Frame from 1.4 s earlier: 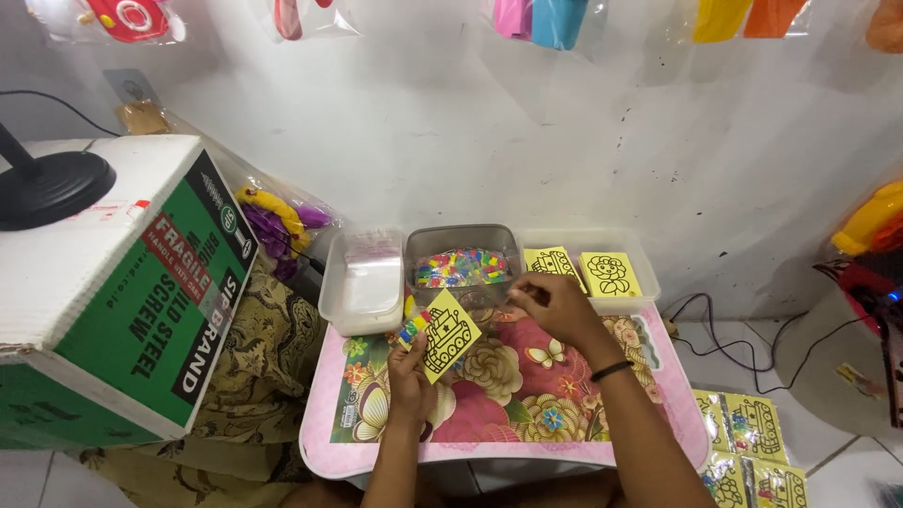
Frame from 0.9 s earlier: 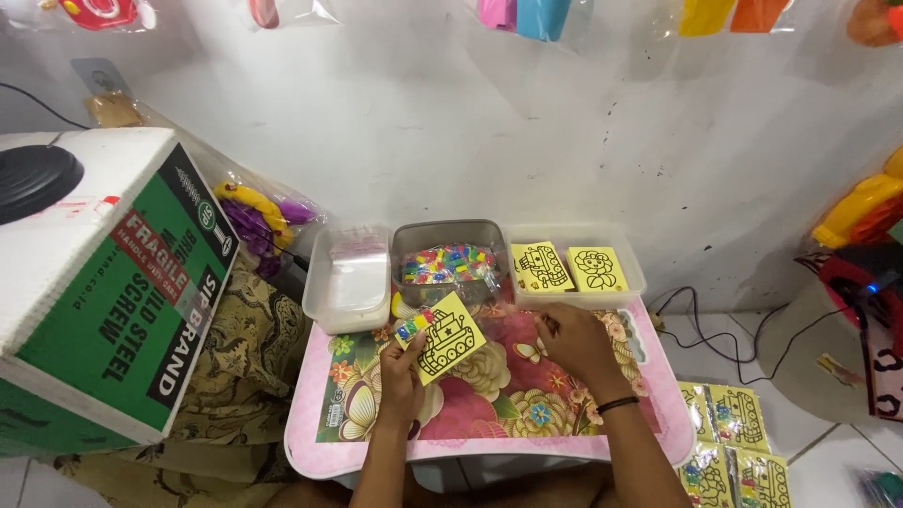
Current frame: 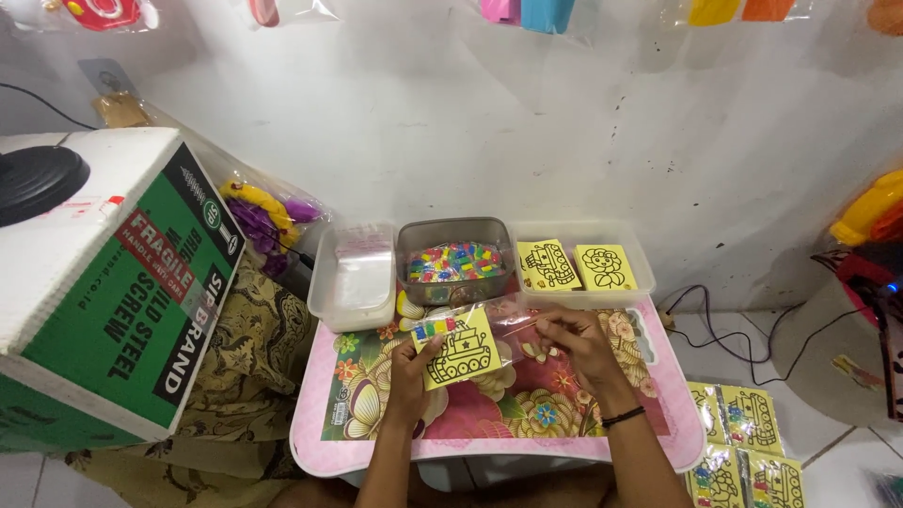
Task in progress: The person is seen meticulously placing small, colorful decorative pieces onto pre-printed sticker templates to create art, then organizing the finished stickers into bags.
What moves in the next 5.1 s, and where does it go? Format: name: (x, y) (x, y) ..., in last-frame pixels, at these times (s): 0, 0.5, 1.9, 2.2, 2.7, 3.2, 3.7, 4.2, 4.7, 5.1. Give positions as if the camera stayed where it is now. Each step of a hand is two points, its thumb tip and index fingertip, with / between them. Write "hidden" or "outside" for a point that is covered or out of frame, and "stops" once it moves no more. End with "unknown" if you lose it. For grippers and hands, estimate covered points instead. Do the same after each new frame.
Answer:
yellow tank picture card with strip of colorful pieces: (459, 347) (474, 358) stops
small clear plastic bag: (505, 323) (522, 352) (526, 355) stops
left hand: (437, 340)/(445, 343) (456, 350)/(457, 358) (466, 356)/(463, 359) stops
right hand: (541, 326)/(533, 320) (493, 352)/(486, 348) (507, 351)/(495, 355) (505, 356)/(496, 340) (496, 362)/(488, 342) (491, 370)/(484, 339) (491, 369)/(484, 350) stops

